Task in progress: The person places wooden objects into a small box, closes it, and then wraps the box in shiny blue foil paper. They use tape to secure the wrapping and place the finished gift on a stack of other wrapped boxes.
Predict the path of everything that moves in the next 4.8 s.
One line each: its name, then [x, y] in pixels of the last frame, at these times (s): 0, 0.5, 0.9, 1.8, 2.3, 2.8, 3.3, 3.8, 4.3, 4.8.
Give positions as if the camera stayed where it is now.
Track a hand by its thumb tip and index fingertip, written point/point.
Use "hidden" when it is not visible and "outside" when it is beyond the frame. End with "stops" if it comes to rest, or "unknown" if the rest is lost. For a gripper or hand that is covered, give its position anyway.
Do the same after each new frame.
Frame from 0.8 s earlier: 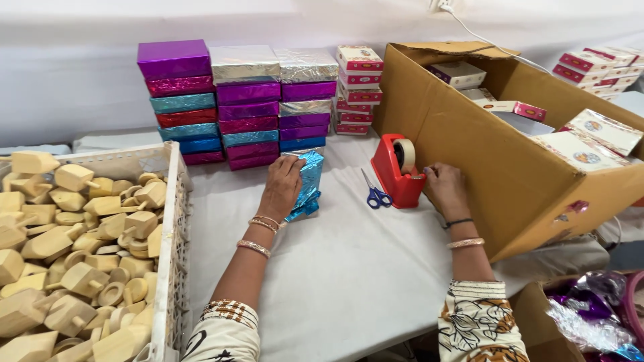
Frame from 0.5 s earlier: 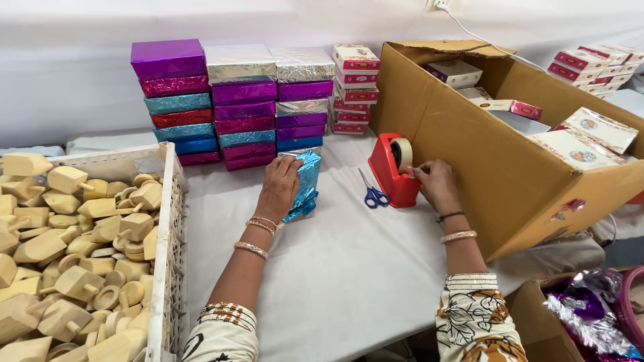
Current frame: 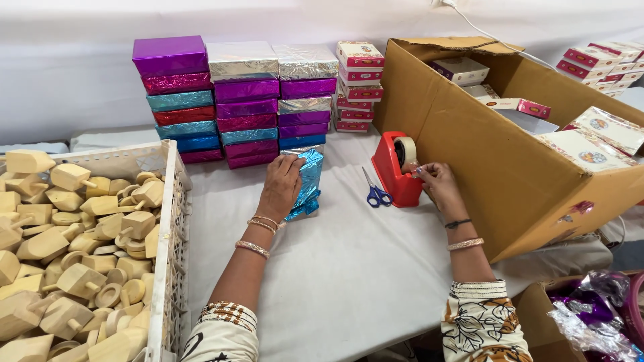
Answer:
piece of clear tape: [418, 171] [420, 180] [419, 183] [376, 196] [307, 153] [303, 156] [303, 160] hidden hidden hidden
left hand: [300, 174]/[304, 159] [300, 174]/[303, 159] [300, 174]/[304, 160] [299, 175]/[301, 162] [300, 176]/[301, 164] [301, 175]/[300, 165] [300, 176]/[300, 160] [292, 179]/[290, 163] stops
right hand: [421, 167]/[422, 169] [423, 179]/[424, 180] [420, 185]/[422, 187] [378, 199]/[382, 199] [311, 154]/[316, 154] [303, 160]/[306, 150] [307, 165]/[305, 154] [308, 166]/[304, 157] [327, 147]/[318, 144] [422, 162]/[427, 167]

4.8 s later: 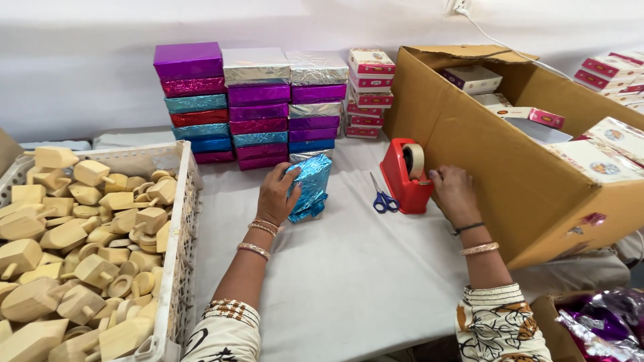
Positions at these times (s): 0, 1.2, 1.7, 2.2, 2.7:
piece of clear tape: hidden [427, 179] [429, 187] [416, 206] [326, 164]
right hand: [430, 170]/[435, 176] [432, 175]/[433, 176] [433, 183]/[438, 184] [419, 196]/[420, 196] [330, 171]/[330, 168]

